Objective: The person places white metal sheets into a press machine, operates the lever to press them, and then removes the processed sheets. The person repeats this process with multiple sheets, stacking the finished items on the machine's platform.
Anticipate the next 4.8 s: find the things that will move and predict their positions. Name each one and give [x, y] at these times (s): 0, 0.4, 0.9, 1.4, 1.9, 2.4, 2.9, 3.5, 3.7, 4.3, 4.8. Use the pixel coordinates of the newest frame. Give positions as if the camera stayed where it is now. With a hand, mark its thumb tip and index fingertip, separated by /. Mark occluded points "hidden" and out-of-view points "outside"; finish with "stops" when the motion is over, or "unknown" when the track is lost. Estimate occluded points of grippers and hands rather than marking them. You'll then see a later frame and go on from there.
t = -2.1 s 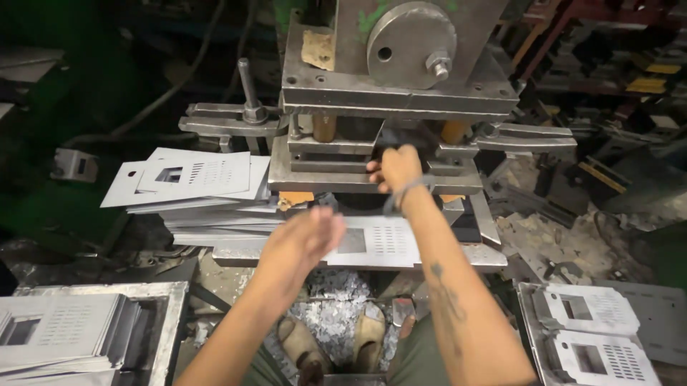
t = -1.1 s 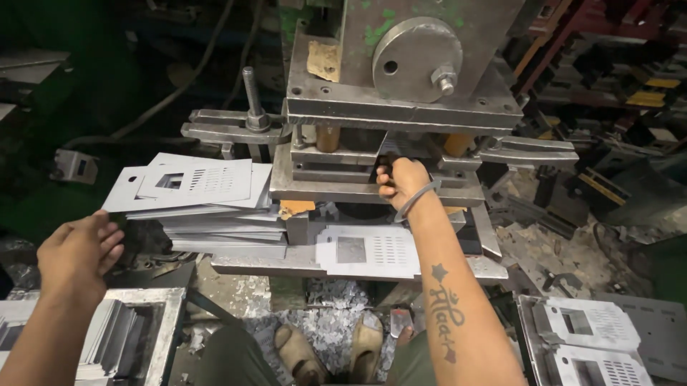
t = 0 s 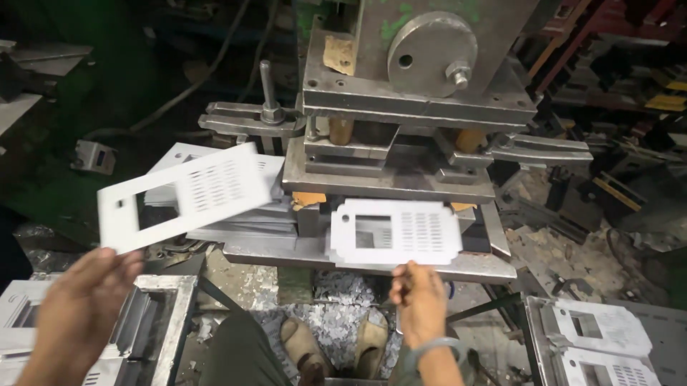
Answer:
white slotted metal sheet: [395, 232] [381, 247] [381, 247] [381, 247] [381, 247] [381, 247] hidden hidden hidden hidden hidden
white slotted metal sheet: [185, 198] [387, 191] [418, 144] [422, 145] [417, 150] [398, 221] [380, 243] stops
white slotted metal sheet: [209, 159] [209, 159] [209, 159] [209, 159] [213, 172] [173, 202] [387, 190] [419, 145] [421, 144] [423, 145] [417, 151]
white slotted metal sheet: hidden hidden hidden hidden hidden [221, 170] [221, 170] [221, 170] [221, 170] [218, 174] [207, 187]
left hand: [109, 251]/[124, 251] [318, 207]/[330, 208] [298, 257]/[309, 260] [115, 209]/[130, 225] [158, 201]/[155, 207] [87, 238]/[101, 234] [319, 207]/[327, 207] [266, 255]/[275, 255] [188, 259]/[192, 257] [160, 193]/[157, 204] [145, 226]/[154, 224]
right hand: [416, 260]/[410, 265] [396, 233]/[386, 230] [412, 162]/[400, 162] [409, 160]/[405, 156] [411, 163]/[403, 155] [418, 243]/[409, 251] [394, 235]/[383, 230] [412, 159]/[404, 158] [409, 164]/[403, 157] [410, 165]/[404, 159] [411, 156]/[406, 152]

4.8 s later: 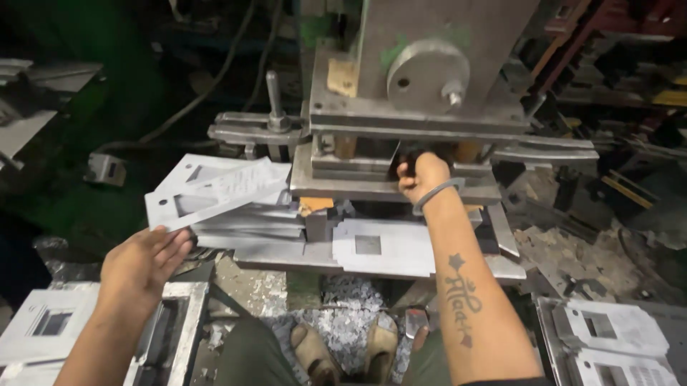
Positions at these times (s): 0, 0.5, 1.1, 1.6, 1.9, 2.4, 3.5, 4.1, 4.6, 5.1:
white slotted metal sheet: [419, 152] [387, 236] [389, 245] [389, 245] [389, 245] [389, 245] hidden hidden hidden hidden
white slotted metal sheet: [213, 194] [214, 202] [426, 149] [427, 148] [426, 149] [421, 149] [387, 246] stops
white slotted metal sheet: [209, 168] [209, 168] [209, 168] [209, 168] [209, 168] [220, 185] [426, 149] [427, 145] [427, 146] [422, 156]
white slotted metal sheet: hidden hidden hidden hidden hidden [227, 172] [227, 172] [227, 172] [225, 183] [204, 207]
left hand: [154, 234]/[162, 232] [137, 249]/[152, 246] [333, 200]/[348, 201] [204, 258]/[209, 259] [147, 186]/[132, 203] [167, 229]/[169, 226] [331, 186]/[349, 186] [159, 173]/[152, 175] [168, 206]/[161, 215] [128, 252]/[141, 253]
right hand: [413, 157]/[409, 153] [412, 260]/[402, 268] [413, 161]/[404, 171] [416, 169]/[411, 162] [415, 167]/[408, 161] [416, 160]/[409, 154] [411, 163]/[402, 166] [412, 165]/[409, 159] stops

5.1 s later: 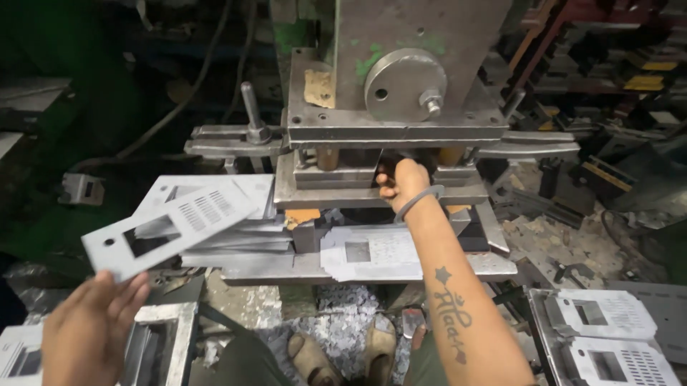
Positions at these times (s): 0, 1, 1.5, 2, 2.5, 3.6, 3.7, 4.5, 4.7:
white slotted metal sheet: [403, 158] [373, 251] [373, 251] [373, 251] [373, 251] hidden hidden hidden hidden
white slotted metal sheet: [174, 227] [410, 181] [408, 150] [410, 149] [405, 152] [374, 248] stops
white slotted metal sheet: [193, 188] [193, 188] [193, 188] [193, 188] [192, 209] [410, 147] [407, 146] [406, 154] [405, 154]
white slotted metal sheet: hidden hidden hidden hidden [216, 192] [216, 192] [216, 192] [206, 191] [196, 205]
left hand: [101, 274]/[116, 273] [338, 185]/[350, 192] [226, 248]/[237, 247] [111, 202]/[115, 226] [134, 253]/[139, 255] [302, 227]/[316, 228] [275, 249]/[289, 250] [154, 202]/[143, 225] [152, 234]/[145, 245]
right hand: [396, 164]/[389, 159] [408, 202]/[396, 193] [397, 162]/[386, 161] [398, 166]/[390, 162] [396, 158]/[391, 157] [401, 157]/[391, 159] [399, 163]/[387, 161] stops

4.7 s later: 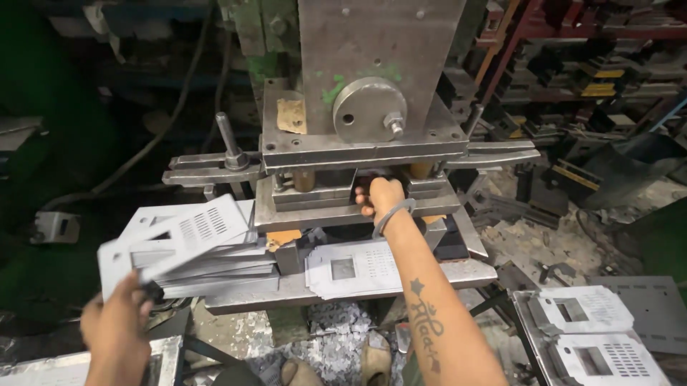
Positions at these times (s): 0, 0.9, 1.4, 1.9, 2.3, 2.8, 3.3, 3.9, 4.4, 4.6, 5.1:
white slotted metal sheet: [379, 175] [357, 272] [357, 272] [357, 272] [357, 272] [357, 272] hidden hidden hidden hidden hidden
white slotted metal sheet: [174, 243] [332, 236] [383, 168] [380, 172] [381, 178] [356, 212] [356, 268] stops
white slotted metal sheet: hidden [188, 232] [188, 232] [188, 232] [188, 232] [181, 229] [175, 246] [162, 256] [159, 254] [118, 265] [132, 231]
left hand: [131, 277]/[125, 288] [262, 258]/[274, 256] [288, 279]/[305, 276] [89, 294]/[98, 294] [141, 256]/[128, 276] [106, 248]/[108, 254] [103, 284]/[120, 297] [78, 289]/[90, 305] [78, 299]/[95, 315] [38, 314]/[49, 318] [41, 281]/[59, 286]
right hand: [374, 186]/[366, 183] [383, 285]/[372, 287] [373, 180]/[363, 185] [374, 192]/[367, 186] [376, 190]/[369, 183] [384, 227]/[376, 236] [367, 297]/[357, 310] [368, 314]/[358, 328] [355, 319]/[346, 335] [359, 324]/[350, 338] [357, 331]/[349, 345]

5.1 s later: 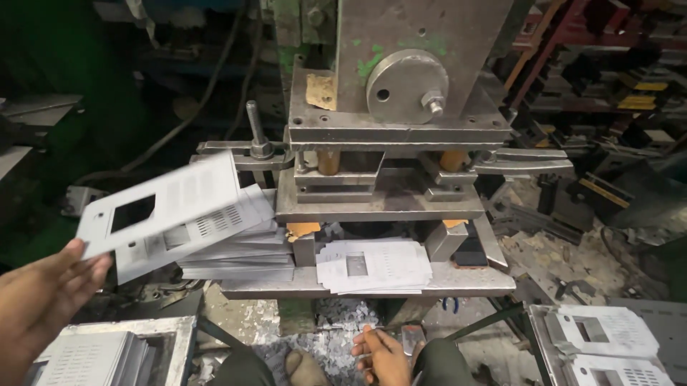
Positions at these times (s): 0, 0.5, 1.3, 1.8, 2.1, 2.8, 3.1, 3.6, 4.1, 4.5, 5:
white slotted metal sheet: [161, 206] [115, 262] [404, 165] [410, 169] [408, 169] [385, 208] [380, 264] stops
white slotted metal sheet: [191, 234] [191, 234] [191, 234] [191, 234] [191, 234] [135, 248] [234, 237] [397, 191] [412, 170] [412, 167] [408, 175]
left hand: [72, 246]/[87, 253] [24, 284]/[43, 304] [306, 275]/[315, 278] [107, 349]/[131, 350] [61, 272]/[98, 282] [54, 298]/[65, 307] [144, 284]/[158, 282] [334, 229]/[347, 230] [158, 347]/[172, 336] [79, 307]/[128, 304] [108, 278]/[121, 275]
right hand: [367, 328]/[358, 341] [363, 335]/[357, 345] [392, 179]/[383, 181] [402, 186]/[396, 182] [400, 186]/[393, 181] [408, 220]/[403, 227] [405, 289]/[395, 297] [392, 194]/[383, 198] [399, 184]/[396, 182] [398, 186]/[392, 181] [398, 178]/[396, 181]

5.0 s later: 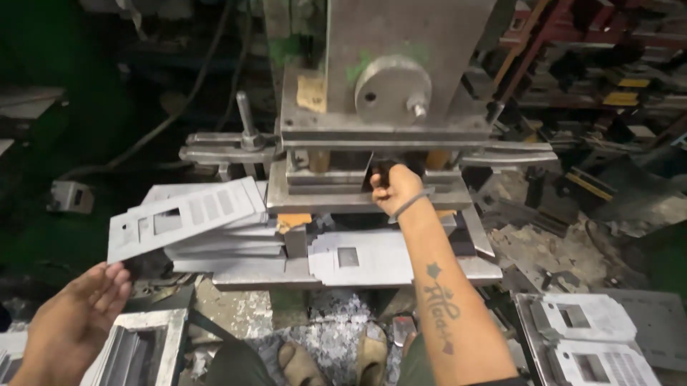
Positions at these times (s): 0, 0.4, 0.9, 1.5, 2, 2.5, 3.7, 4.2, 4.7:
white slotted metal sheet: [394, 163] [370, 243] [362, 259] [362, 259] [362, 259] [362, 259] hidden hidden hidden
white slotted metal sheet: [182, 219] [177, 215] [287, 215] [384, 209] [390, 153] [394, 156] [366, 245] [362, 260] [362, 260]
white slotted metal sheet: hidden hidden [191, 212] [191, 212] [191, 212] [192, 213] [132, 187] [395, 194] [420, 183]
left hand: [90, 271]/[105, 267] [88, 255]/[110, 261] [209, 247]/[224, 248] [323, 223]/[337, 228] [245, 292]/[261, 287] [109, 251]/[139, 257] [67, 219]/[104, 232] [317, 202]/[334, 205] [198, 265]/[214, 267]
right hand: [384, 166]/[383, 169] [389, 267]/[385, 276] [365, 281]/[354, 278] [389, 232]/[378, 238] [375, 169]/[371, 169] [383, 173]/[381, 167] [389, 274]/[383, 280] [383, 211]/[372, 209] [386, 190]/[382, 192]

